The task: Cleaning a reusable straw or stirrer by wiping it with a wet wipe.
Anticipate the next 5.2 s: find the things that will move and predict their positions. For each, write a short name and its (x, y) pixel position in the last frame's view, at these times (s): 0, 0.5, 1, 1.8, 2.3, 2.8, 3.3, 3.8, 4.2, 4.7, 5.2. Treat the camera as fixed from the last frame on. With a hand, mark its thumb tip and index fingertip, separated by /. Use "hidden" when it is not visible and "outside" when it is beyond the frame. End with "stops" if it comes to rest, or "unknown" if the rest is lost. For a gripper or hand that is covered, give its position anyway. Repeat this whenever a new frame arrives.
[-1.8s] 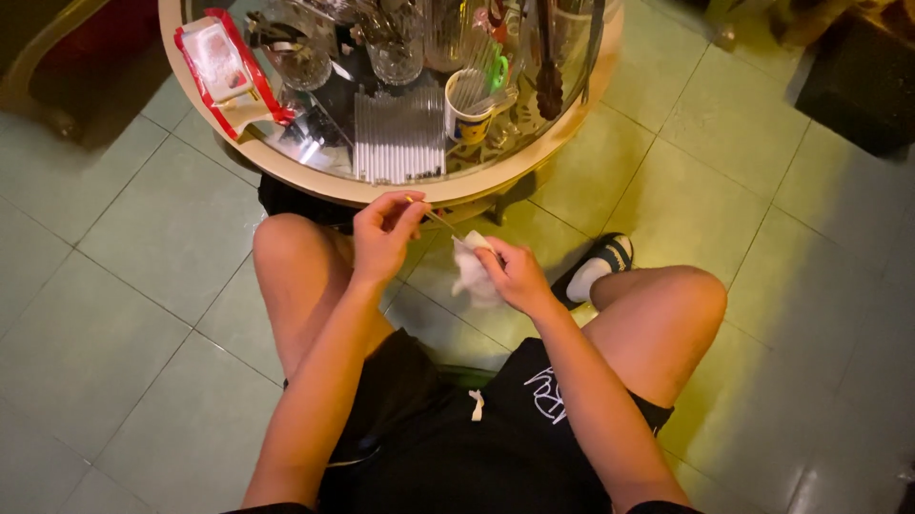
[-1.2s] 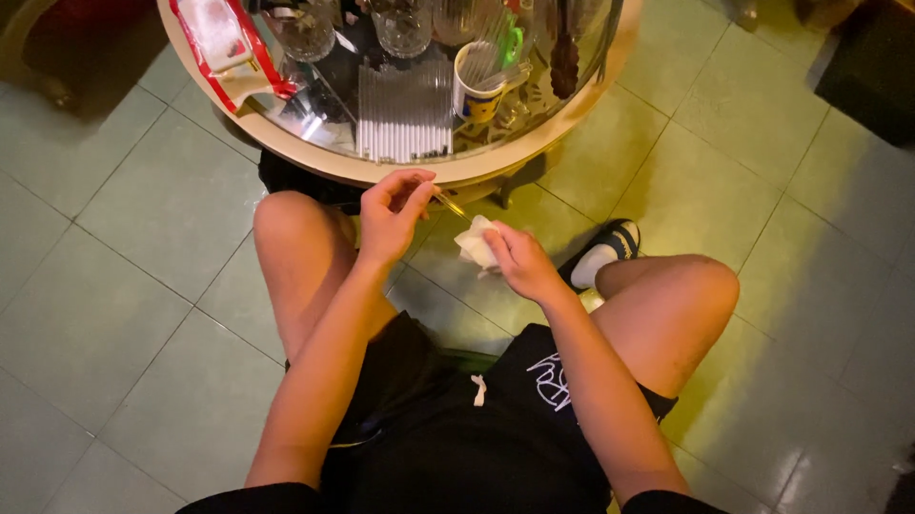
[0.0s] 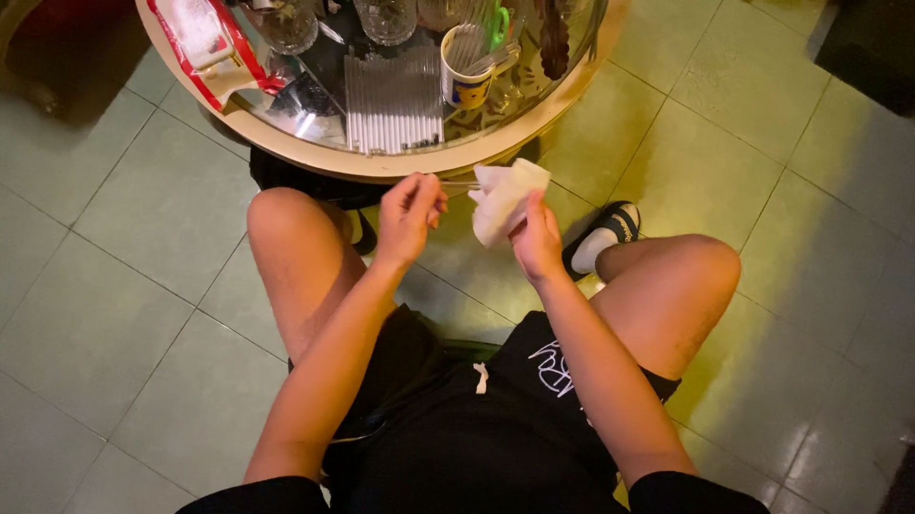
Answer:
white wet wipe: (505, 198) (493, 197) (560, 189) (555, 186) (486, 208) (550, 178) (536, 183) (461, 221) (471, 237) (475, 229) (472, 237)
clear glass straw: (463, 184) (483, 215) (526, 208) (514, 206) (518, 183) (508, 201) (493, 204) (456, 206) (443, 201) (471, 209) (449, 194)
left hand: (431, 179)/(439, 200) (485, 227)/(478, 224) (489, 240)/(483, 238) (486, 235)/(476, 235) (478, 229)/(470, 227) (482, 225)/(481, 226) (475, 220)/(474, 205) (440, 182)/(445, 158) (413, 173)/(403, 165) (460, 202)/(459, 189) (431, 178)/(427, 168)
right hand: (542, 191)/(511, 183) (498, 203)/(487, 203) (591, 167)/(567, 165) (565, 169)/(558, 164) (485, 211)/(483, 206) (566, 165)/(555, 160) (547, 170)/(539, 167) (472, 227)/(467, 219) (480, 236)/(467, 219) (489, 224)/(473, 206) (488, 229)/(474, 214)

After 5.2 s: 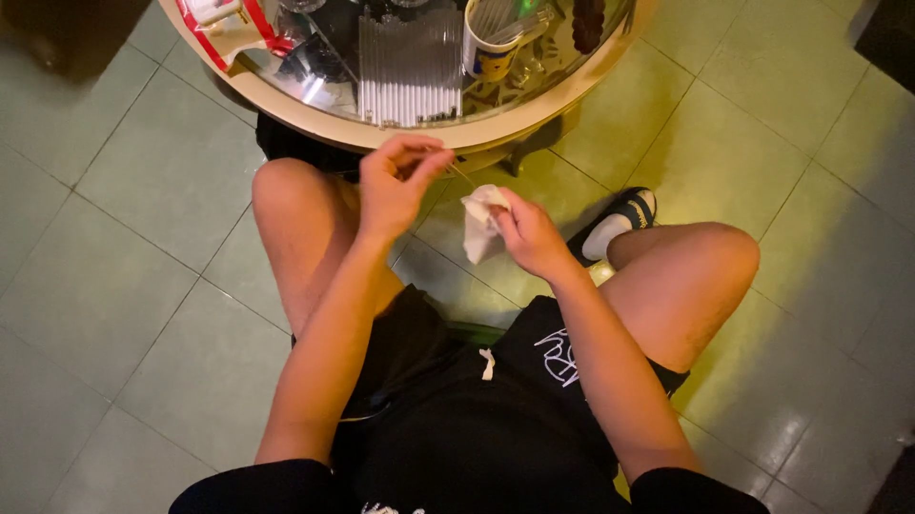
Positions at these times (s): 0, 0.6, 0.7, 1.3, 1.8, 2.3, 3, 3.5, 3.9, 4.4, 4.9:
white wet wipe: (482, 220) (491, 226) (491, 223) (497, 227) (490, 201) (473, 224) (471, 225) (489, 206) (496, 222) (488, 215) (486, 221)
clear glass straw: (460, 174) (459, 177) (464, 179) (458, 176) (486, 176) (459, 184) (448, 179) (479, 200) (474, 195) (468, 193) (462, 192)
left hand: (443, 157)/(438, 146) (434, 148)/(427, 135) (438, 153)/(428, 145) (421, 138)/(419, 125) (473, 180)/(477, 167) (443, 157)/(441, 142) (419, 145)/(424, 130) (478, 200)/(466, 199) (461, 181)/(454, 178) (478, 202)/(462, 205) (442, 164)/(435, 178)
right hand: (498, 212)/(485, 196) (496, 204)/(481, 219) (495, 206)/(481, 206) (502, 204)/(486, 228) (487, 207)/(495, 175) (478, 225)/(473, 216) (480, 220)/(475, 220) (501, 213)/(488, 191) (501, 222)/(487, 200) (491, 222)/(482, 203) (491, 214)/(483, 209)

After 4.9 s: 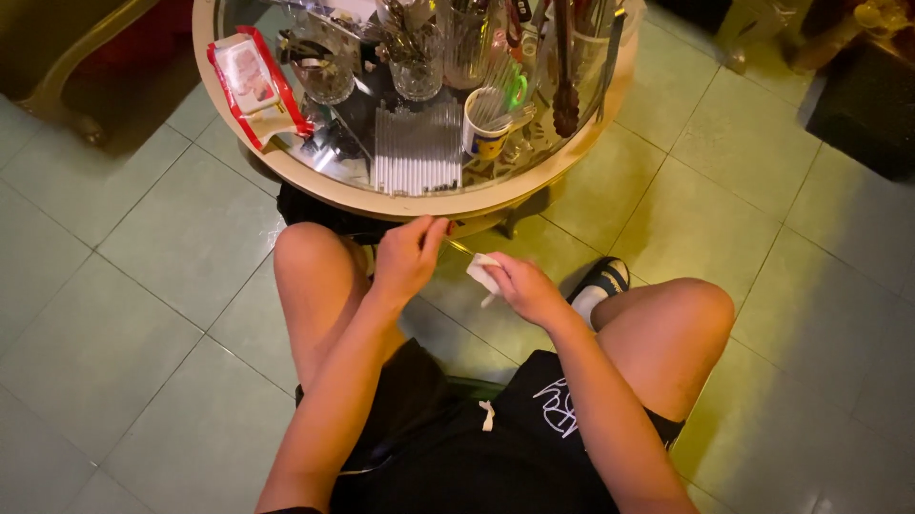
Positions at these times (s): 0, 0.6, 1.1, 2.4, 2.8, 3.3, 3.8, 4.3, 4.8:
white wet wipe: (483, 274) (486, 265) (518, 235) (548, 224) (572, 224) (551, 244) (530, 246) (540, 253) (550, 251)
clear glass straw: (462, 247) (453, 233) (479, 216) (503, 247) (375, 132) (373, 147) stops
left hand: (444, 223)/(437, 235) (424, 204)/(419, 223) (442, 208)/(454, 227) (490, 258)/(484, 254) (370, 180)/(363, 187) (374, 179)/(360, 187) (381, 168)/(362, 157) (517, 112)/(519, 91) (489, 93)/(494, 81)
right hand: (488, 268)/(481, 263) (493, 255)/(482, 244) (551, 228)/(528, 215) (563, 216)/(557, 214) (591, 212)/(582, 205) (563, 227)/(557, 221) (545, 241)/(539, 242) (578, 237)/(548, 229) (585, 223)/(545, 208)

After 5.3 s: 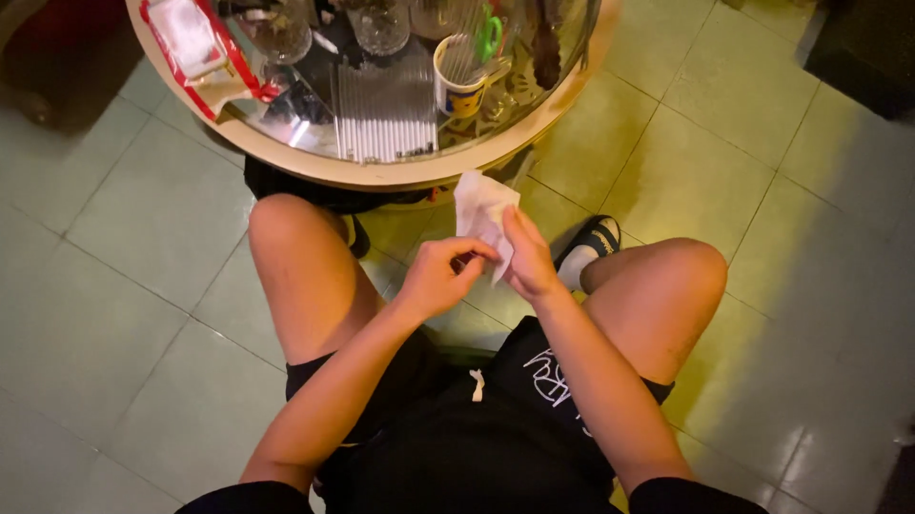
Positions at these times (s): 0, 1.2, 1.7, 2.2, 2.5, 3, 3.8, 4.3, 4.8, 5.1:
white wet wipe: (485, 217) (482, 220) (536, 200) (520, 197) (532, 196) (492, 252) (489, 242) (490, 244) (485, 239) (479, 234)
clear glass straw: (493, 231) (500, 197) (504, 231) (508, 231) (503, 229) (509, 190) (501, 209) (500, 222) (525, 198) (492, 214)
left hand: (480, 260)/(493, 253) (477, 254)/(476, 235) (486, 264)/(488, 245) (479, 251)/(489, 250) (481, 254)/(486, 251) (451, 219)/(479, 215) (475, 240)/(476, 237) (479, 245)/(474, 238) (471, 240)/(470, 235) (468, 240)/(468, 235)
right hand: (515, 206)/(483, 204) (480, 229)/(476, 212) (545, 184)/(539, 177) (549, 181)/(541, 174) (544, 186)/(537, 182) (511, 210)/(488, 216) (498, 208)/(498, 183) (517, 205)/(514, 197) (562, 176)/(563, 163) (502, 211)/(498, 198)

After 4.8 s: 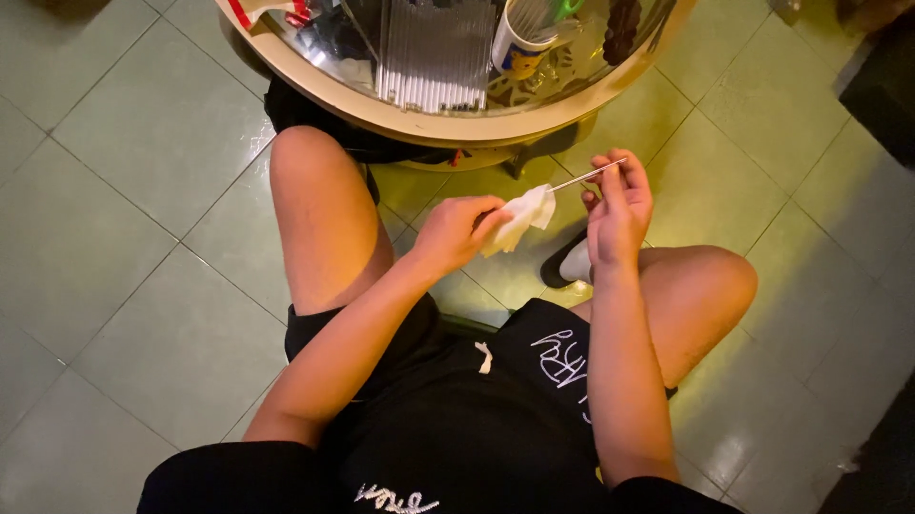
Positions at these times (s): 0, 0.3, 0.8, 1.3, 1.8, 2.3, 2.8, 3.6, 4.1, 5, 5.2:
white wet wipe: (522, 217) (517, 210) (479, 158) (458, 148) (437, 139) (387, 121) (482, 163) (498, 167) (514, 180) (452, 162) (449, 161)
clear glass straw: (569, 183) (533, 192) (497, 209) (485, 200) (477, 185) (447, 188) (463, 152) (501, 199) (550, 163) (362, 41) (375, 42)
left hand: (508, 215)/(505, 210) (506, 214)/(505, 209) (456, 166)/(463, 144) (440, 154)/(444, 132) (420, 145)/(426, 131) (370, 126)/(376, 112) (472, 179)/(472, 162) (487, 186)/(492, 173) (502, 193)/(499, 183) (432, 176)/(437, 173) (431, 176)/(436, 173)
right hand: (609, 167)/(613, 155) (542, 192)/(541, 177) (511, 214)/(496, 217) (501, 213)/(522, 195) (505, 207)/(504, 196) (487, 213)/(479, 220) (494, 211)/(483, 211) (505, 222)/(498, 221) (588, 151)/(585, 144) (360, 94)/(349, 66) (368, 98)/(354, 77)

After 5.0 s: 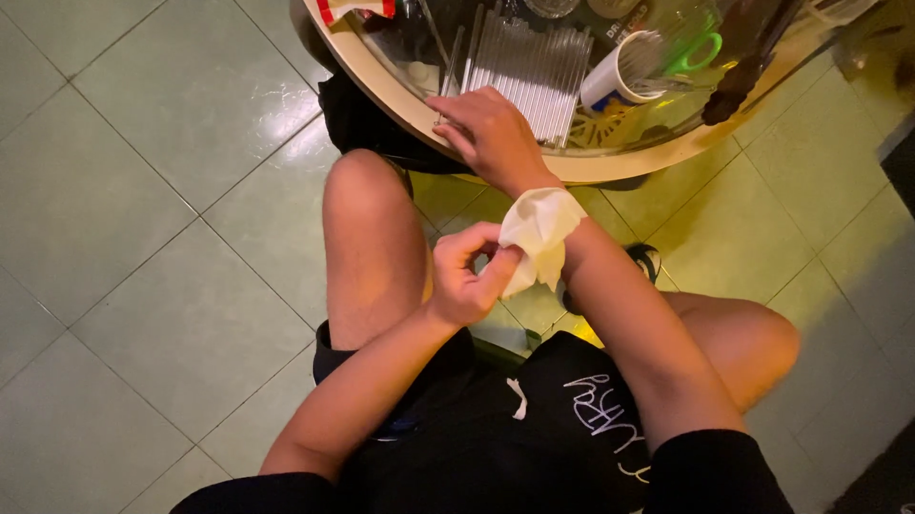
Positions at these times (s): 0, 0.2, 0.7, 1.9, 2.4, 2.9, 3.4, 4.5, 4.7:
white wet wipe: (539, 236) (536, 233) (535, 218) (629, 250) (667, 253) (639, 257) (604, 248) (571, 251) (634, 233)
clear glass straw: (450, 74) (461, 73) (463, 95) stops
clear glass straw: hidden hidden hidden hidden hidden (629, 187) (623, 251) (610, 242) (617, 260)
left hand: (514, 247)/(518, 243) (513, 246)/(517, 242) (513, 226)/(521, 227) (570, 187)/(583, 183) (702, 133)/(712, 118) (593, 178)/(580, 183) (565, 282)/(557, 274) (568, 291)/(566, 275) (570, 295)/(569, 281)
right hand: (437, 129)/(432, 99) (441, 130)/(431, 107) (473, 146)/(462, 113) (680, 261)/(652, 243) (691, 268)/(668, 244) (661, 269)/(639, 240) (608, 270)/(600, 243) (576, 261)/(575, 255) (647, 245)/(648, 231)

